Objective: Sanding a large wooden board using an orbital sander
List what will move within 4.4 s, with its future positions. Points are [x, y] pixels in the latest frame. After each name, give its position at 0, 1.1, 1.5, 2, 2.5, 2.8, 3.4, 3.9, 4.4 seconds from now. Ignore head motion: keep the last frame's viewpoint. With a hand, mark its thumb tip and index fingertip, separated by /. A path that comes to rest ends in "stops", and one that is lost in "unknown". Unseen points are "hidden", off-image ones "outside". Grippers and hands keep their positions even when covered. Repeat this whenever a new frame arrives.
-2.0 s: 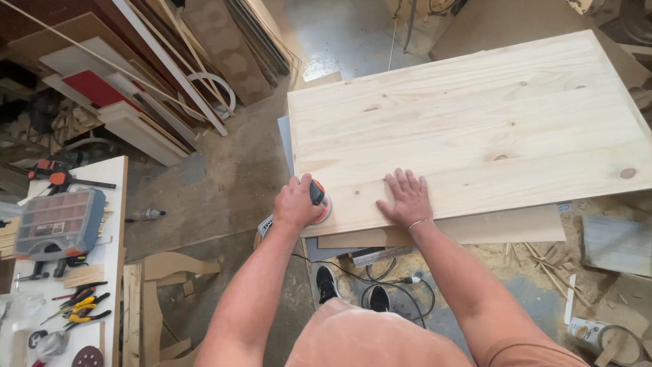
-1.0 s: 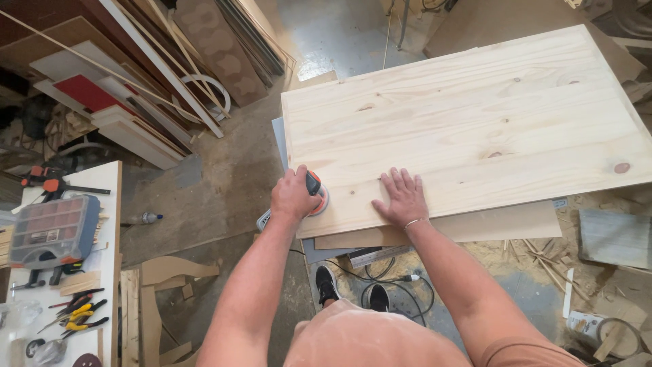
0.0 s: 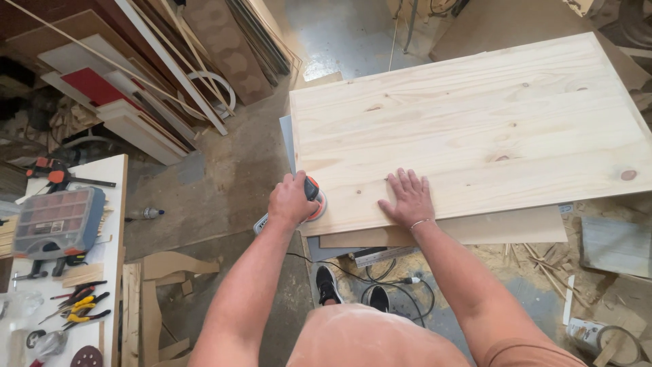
orange and grey orbital sander: [309, 196] [323, 212] [338, 215] [352, 211] [360, 191] [386, 193] [385, 188] [371, 188] [368, 191]
left hand: [314, 204]/[303, 180] [329, 224]/[320, 194] [344, 225]/[333, 196] [355, 186]/[341, 191] [347, 230]/[332, 211] [333, 236]/[311, 216] [316, 210]/[310, 213] [315, 220]/[307, 230] [304, 244]/[304, 236]
right hand: [379, 203]/[389, 177] [378, 202]/[388, 177] [381, 198]/[390, 178] [375, 193]/[376, 178] [356, 202]/[357, 170] [386, 202]/[385, 170] [388, 195]/[393, 163] [370, 193]/[381, 165] [370, 201]/[375, 169]

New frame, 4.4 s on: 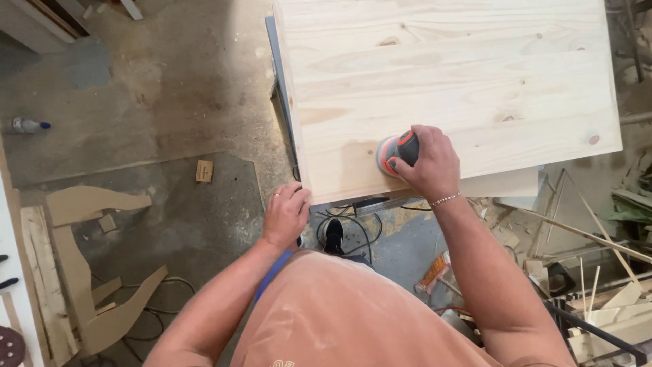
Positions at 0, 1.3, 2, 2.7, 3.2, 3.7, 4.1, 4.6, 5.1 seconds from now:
orange and grey orbital sander: [399, 152] [358, 180] [313, 211] [296, 178] [294, 186] [294, 203] [283, 195] [283, 205] [297, 220]
left hand: [308, 203]/[309, 194] [258, 294]/[248, 291] [223, 337]/[216, 333] [228, 359]/[225, 361] [262, 360]/[263, 364] [223, 366]/outside outside outside outside
right hand: [398, 163]/[414, 128] [360, 190]/[354, 150] [314, 222]/[306, 184] [298, 182]/[283, 150] [284, 190]/[283, 162] [285, 208]/[284, 180] [269, 195]/[275, 170] [269, 205]/[272, 181] [292, 227]/[285, 197]

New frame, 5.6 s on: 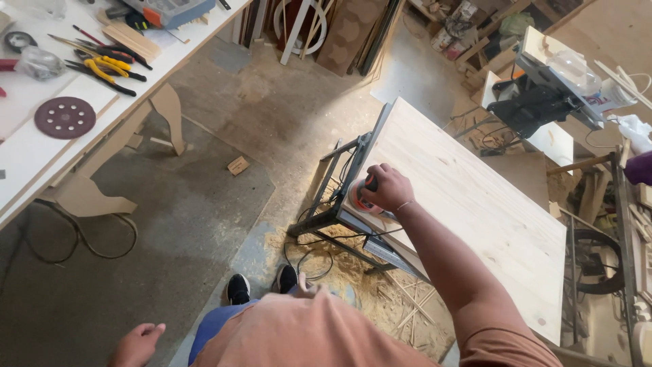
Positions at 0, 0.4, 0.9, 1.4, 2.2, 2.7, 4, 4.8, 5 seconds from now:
orange and grey orbital sander: [365, 193] [361, 194] [365, 189] [360, 193] [368, 185] [363, 199] [356, 185] [357, 175] [353, 182]
left hand: [162, 321]/[153, 332] [163, 314]/[155, 322] [162, 318]/[153, 326] [164, 318]/[155, 326] [161, 322]/[150, 329] [163, 320]/[154, 328] [170, 313]/[160, 320] [166, 321]/[156, 328] [174, 315]/[165, 322]
right hand: [362, 192]/[369, 175] [359, 194]/[365, 176] [362, 185]/[371, 169] [358, 194]/[363, 176] [367, 182]/[373, 166] [363, 201]/[364, 181] [354, 184]/[359, 166] [355, 175]/[358, 156] [351, 183]/[355, 164]

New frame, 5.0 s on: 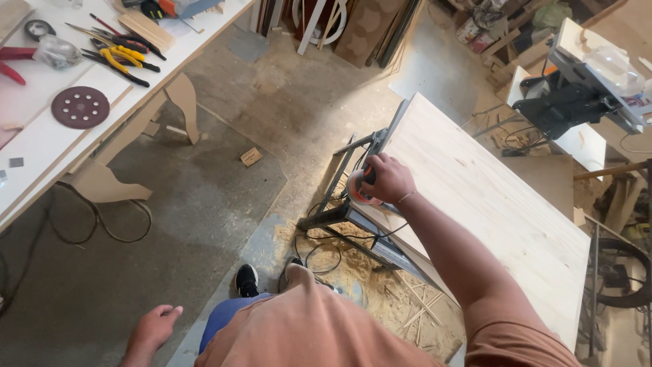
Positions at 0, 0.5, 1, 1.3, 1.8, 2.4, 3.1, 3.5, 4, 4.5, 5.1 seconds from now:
orange and grey orbital sander: [364, 185] [367, 172] [380, 169] [380, 186] [372, 201] [382, 181] [389, 172] [384, 179] [378, 191] [369, 186] [381, 174]
left hand: [181, 306]/[172, 312] [177, 312]/[167, 320] [170, 326]/[162, 333] [178, 319]/[170, 327] [182, 312]/[173, 319] [180, 318]/[170, 325] [190, 310]/[180, 314] [189, 310]/[178, 314] [185, 309]/[174, 314] [179, 311]/[170, 316] [177, 321]/[167, 325]
right hand: [361, 185]/[367, 166] [364, 168]/[372, 152] [377, 164]/[386, 148] [379, 188]/[383, 164] [370, 204]/[372, 182] [379, 176]/[387, 161] [386, 163]/[394, 148] [381, 173]/[387, 158] [376, 191]/[379, 171] [367, 183]/[372, 167] [380, 168]/[387, 154]

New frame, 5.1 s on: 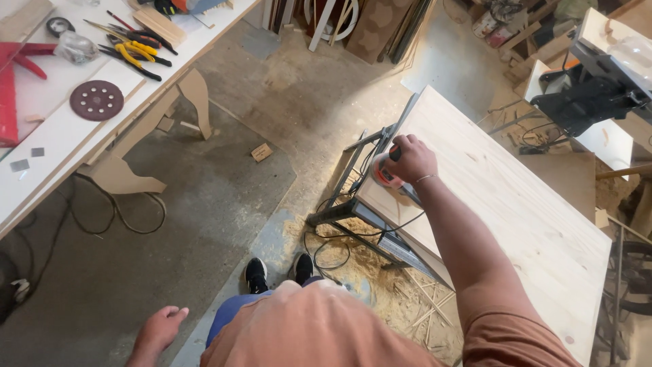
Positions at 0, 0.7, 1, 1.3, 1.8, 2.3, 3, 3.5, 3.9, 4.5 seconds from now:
orange and grey orbital sander: [388, 166] [394, 156] [396, 154] [389, 161] [380, 175] [374, 183] [397, 161] [401, 149] [399, 148] [382, 164]
left hand: [186, 308]/[177, 312] [190, 309]/[180, 314] [189, 313]/[180, 316] [193, 304]/[182, 308] [191, 302]/[181, 308] [194, 297]/[184, 301] [193, 303]/[185, 307] [189, 305]/[180, 311] [188, 310]/[178, 316] [191, 306]/[182, 311]
right hand: [387, 160]/[394, 146] [392, 148]/[399, 133] [394, 146]/[401, 131] [386, 154]/[393, 139] [378, 171]/[382, 154] [373, 181]/[378, 163] [395, 150]/[404, 138] [400, 134]/[411, 124] [395, 135]/[405, 123] [381, 155]/[386, 139]

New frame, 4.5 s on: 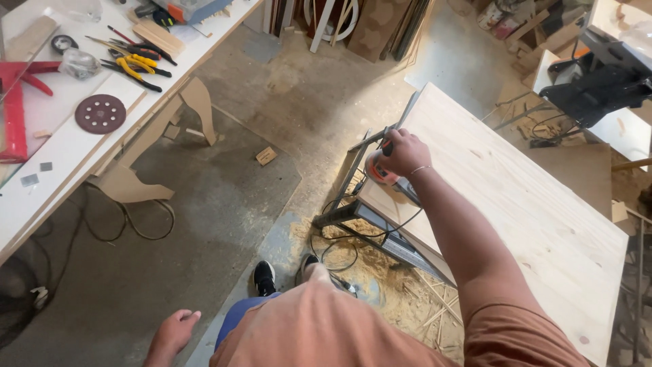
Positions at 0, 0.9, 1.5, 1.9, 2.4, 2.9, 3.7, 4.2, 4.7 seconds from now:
orange and grey orbital sander: [382, 165] [374, 181] [388, 170] [396, 168] [398, 160] [403, 148] [417, 123] [429, 115] [414, 138]
left hand: [198, 311]/[190, 316] [195, 302]/[188, 307] [196, 311]/[188, 316] [201, 314]/[191, 318] [208, 315]/[198, 317] [216, 313]/[207, 319] [230, 311]/[222, 320] [229, 323]/[220, 331] [243, 286]/[231, 288]
right hand: [380, 156]/[385, 139] [373, 176]/[378, 159] [386, 162]/[393, 146] [394, 159]/[400, 143] [397, 152]/[400, 133] [403, 137]/[408, 123] [416, 107]/[424, 96] [427, 98]/[437, 89] [410, 126]/[419, 110]

